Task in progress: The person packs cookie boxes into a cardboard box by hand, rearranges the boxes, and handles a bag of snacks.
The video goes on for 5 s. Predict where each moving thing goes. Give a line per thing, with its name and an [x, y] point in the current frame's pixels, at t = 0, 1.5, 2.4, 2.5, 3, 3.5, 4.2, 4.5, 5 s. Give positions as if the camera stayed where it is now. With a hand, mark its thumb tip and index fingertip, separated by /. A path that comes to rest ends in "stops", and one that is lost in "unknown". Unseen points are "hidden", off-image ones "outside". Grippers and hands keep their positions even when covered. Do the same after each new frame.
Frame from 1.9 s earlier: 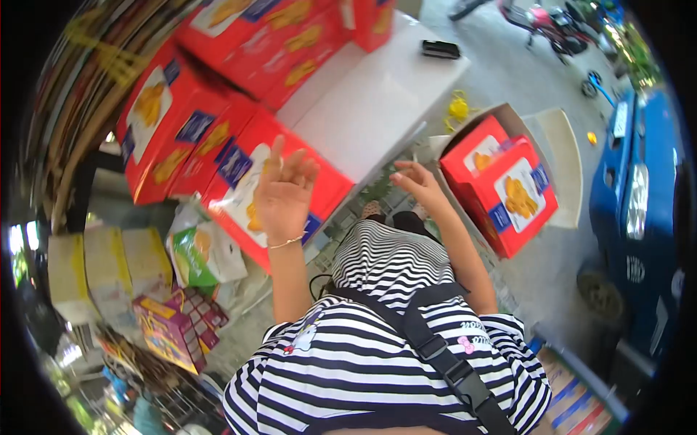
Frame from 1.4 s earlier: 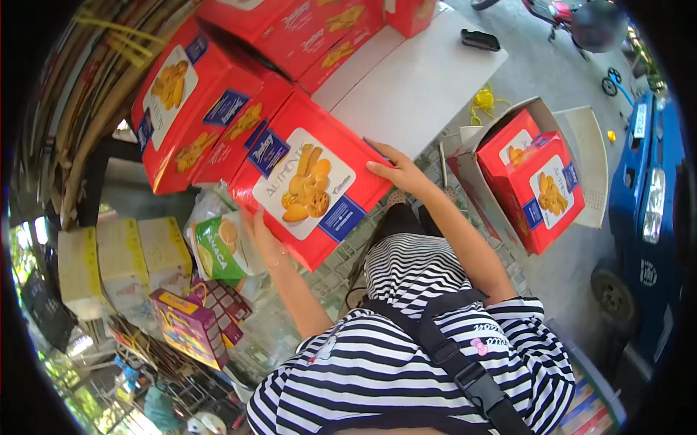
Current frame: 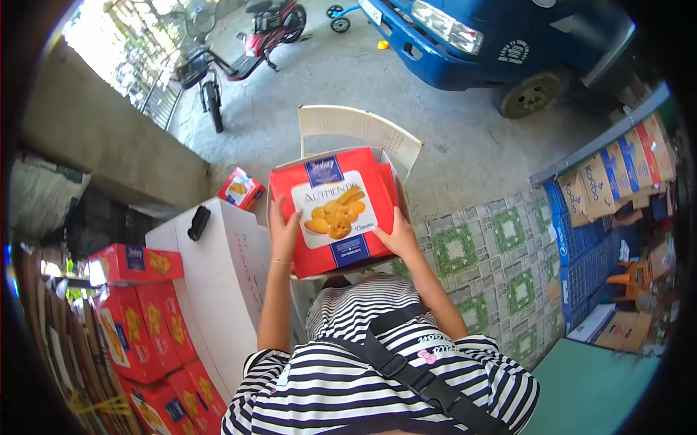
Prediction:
red cookie box: [334, 213] [335, 212] [324, 234] [319, 254] [312, 250] [314, 252] [325, 292] [256, 360] [258, 387]
left hand: [298, 212]/[282, 196] [312, 218]/[282, 202] [282, 246]/[255, 260] [277, 264]/[261, 262] [323, 264]/[292, 260] [329, 274]/[300, 269] [323, 356]/[313, 344] [301, 423]/[286, 425] [302, 417]/outside
right hand: [373, 229]/[395, 205] [381, 219]/[397, 215] [389, 251]/[376, 221] [393, 275]/[375, 230] [380, 293]/[371, 244] [355, 272]/[368, 227] [391, 270]/[336, 223] [276, 340]/[241, 319] [273, 346]/[258, 346]

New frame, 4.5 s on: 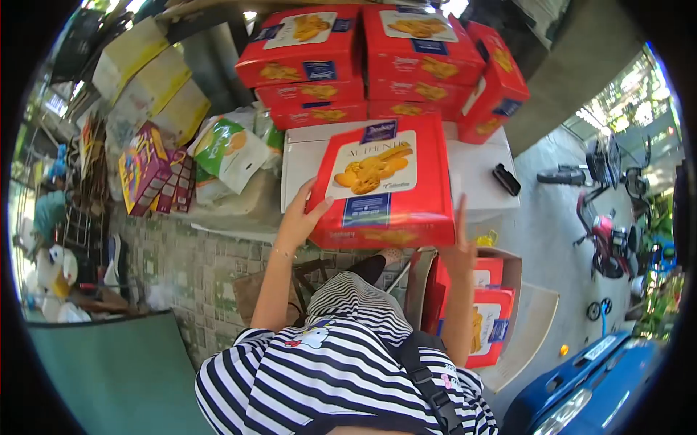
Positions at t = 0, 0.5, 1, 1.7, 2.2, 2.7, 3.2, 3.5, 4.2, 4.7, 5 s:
red cookie box: [380, 176] [339, 161] [324, 159] stops
red cookie box: [485, 327] [485, 327] [485, 327] [473, 330] [486, 331] [470, 256] [450, 199] [443, 190] [424, 166] [418, 149] [421, 151]
left hand: [330, 202]/[316, 179] [313, 198]/[287, 177] [428, 218]/[434, 187] [455, 293]/[458, 276] [482, 316]/[489, 296] [423, 260]/[416, 250] [409, 229]/[407, 203] [398, 264]/[414, 219] [382, 227]/[398, 187] [380, 196]/[384, 168] [228, 164]/[217, 171]
right hand: [454, 229]/[459, 198] [402, 204]/[404, 189] [468, 277]/[472, 267] [448, 361]/[447, 370] [452, 372]/[464, 370] [479, 317]/[488, 306] [496, 237]/[507, 227] [495, 222]/[497, 217] [472, 197]/[474, 191] [451, 184]/[466, 172] [452, 184]/[465, 171]

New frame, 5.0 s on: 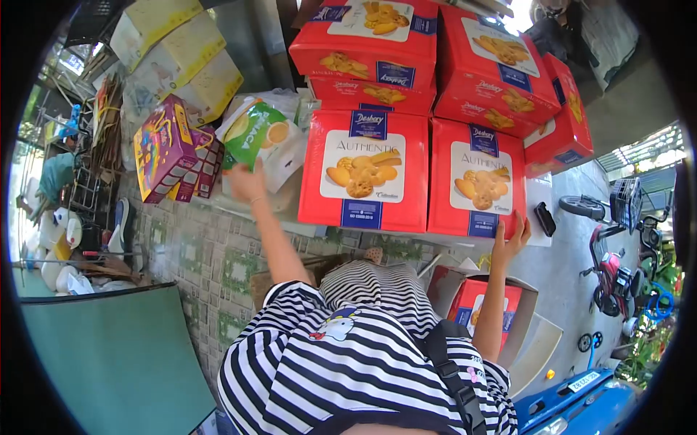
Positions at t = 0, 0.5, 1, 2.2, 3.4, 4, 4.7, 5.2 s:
green and white Panaca snack bag: [261, 139] [284, 139] [395, 147] [390, 153] [403, 173] [401, 174] [435, 194] [482, 231]
left hand: [261, 157]/[245, 162] [257, 141]/[273, 162] [450, 247]/[456, 234] [358, 187]/[344, 189] [350, 194]/[360, 199] [346, 198]/[360, 203] [410, 252]/[404, 253] [486, 288]/[485, 275]
right hand: [504, 223]/[519, 213] [503, 223]/[520, 214] [506, 217]/[522, 209] [508, 220]/[523, 215] [510, 225]/[523, 216] [510, 228]/[523, 216] [469, 258]/[487, 235] [471, 292]/[522, 273]

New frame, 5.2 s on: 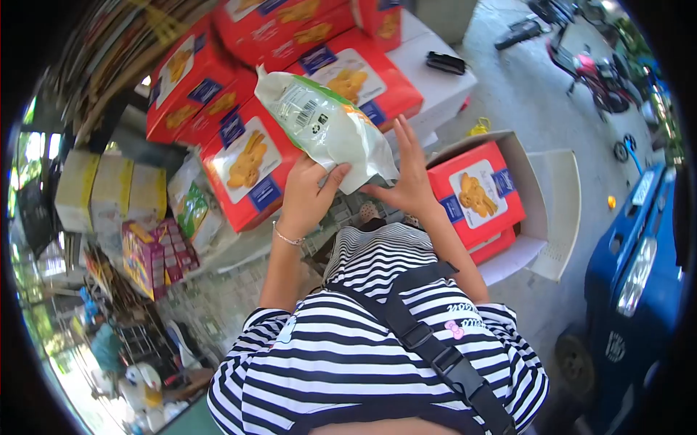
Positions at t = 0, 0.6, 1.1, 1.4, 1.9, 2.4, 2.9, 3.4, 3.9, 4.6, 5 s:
red cookie box: [475, 197] [475, 197] [475, 197] [475, 197] [475, 197] [475, 197] [477, 197] [486, 198] [462, 223] [517, 183] [382, 122]
green and white Panaca snack bag: [327, 128] [501, 181] [546, 212] [528, 211] stops
left hand: [349, 171]/[347, 161] [503, 245]/[505, 237] [466, 269]/[474, 253] [444, 231]/[451, 210] [461, 230]/[467, 214] [434, 223]/[439, 207] [443, 184]/[437, 168] [459, 161]/[447, 147] [470, 165]/[463, 146] [446, 199]/[465, 153] [259, 292]/[264, 201]
right hand: [368, 184]/[396, 126] [502, 226]/[533, 220] [558, 242]/[572, 248] [610, 366]/[625, 366] outside outside [566, 259]/[560, 253] [490, 246]/[483, 245] [486, 266]/[496, 263] [559, 256]/[561, 238] [492, 228]/[498, 188]

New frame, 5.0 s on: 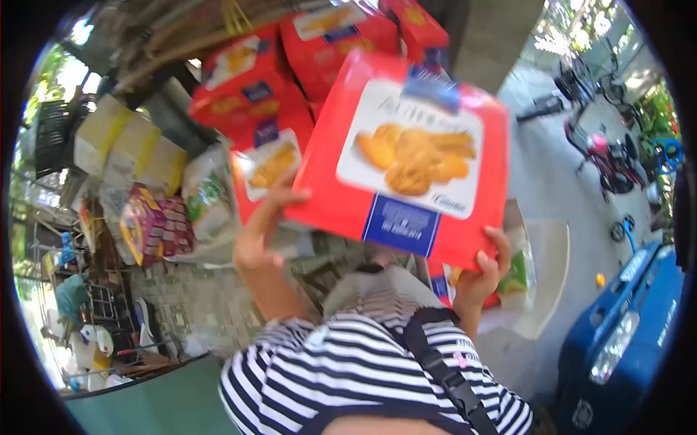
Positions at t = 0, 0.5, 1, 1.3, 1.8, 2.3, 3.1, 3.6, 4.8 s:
red cookie box: [412, 158] [281, 178] [264, 158] [268, 160] [257, 156] stops
red cookie box: [441, 281] [441, 281] [441, 281] [441, 281] [441, 281] [460, 278] [472, 275] [447, 275] [380, 151]
left hand: [281, 265]/[303, 194] [295, 250]/[250, 221] [269, 215]/[232, 200] [377, 230]/[368, 205] [441, 258]/[443, 250] [439, 270]/[443, 246] [485, 247]/[483, 217] [450, 253]/[464, 222] [322, 207]/[287, 184]
right hand: [482, 259]/[491, 228] [329, 223]/[318, 173] [307, 203]/[301, 155] [326, 186]/[342, 141] [475, 311]/[474, 312] [449, 299]/[451, 312] [477, 306]/[483, 316] [460, 295]/[477, 308] [460, 168]/[457, 143]

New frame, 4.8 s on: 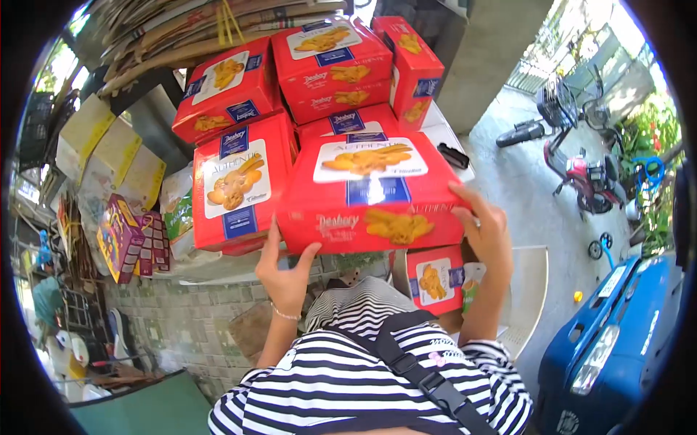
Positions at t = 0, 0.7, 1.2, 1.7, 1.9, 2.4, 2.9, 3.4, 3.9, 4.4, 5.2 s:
red cookie box: [370, 185] [354, 150] stops
red cookie box: [437, 278] [437, 278] [437, 278] [437, 278] [431, 282] [447, 284] [485, 289] [516, 197] [515, 214] [445, 164] [458, 178]
green and white Panaca snack bag: [474, 281] [474, 281] [474, 281] [474, 281] [474, 281] [474, 281] [474, 281] [474, 281] [474, 281] [474, 281] [517, 303]
left hand: [313, 244]/[276, 218] [327, 223]/[323, 212] [394, 287]/[403, 270] [421, 279]/[422, 264] [411, 275]/[409, 248] [435, 275]/[433, 249] [486, 252]/[473, 232] [291, 323]/[358, 197] outside/[405, 410] [427, 245]/[406, 240] [552, 301]/[553, 297]
right hand: [454, 208]/[454, 185] [421, 191]/[453, 176] [429, 279]/[439, 280] [428, 329]/[423, 332] [412, 315]/[411, 321] [440, 312]/[426, 325] [513, 316]/[524, 323] [491, 402]/[534, 387] [587, 338]/[600, 299] [506, 237]/[521, 221] [529, 311]/[537, 307]

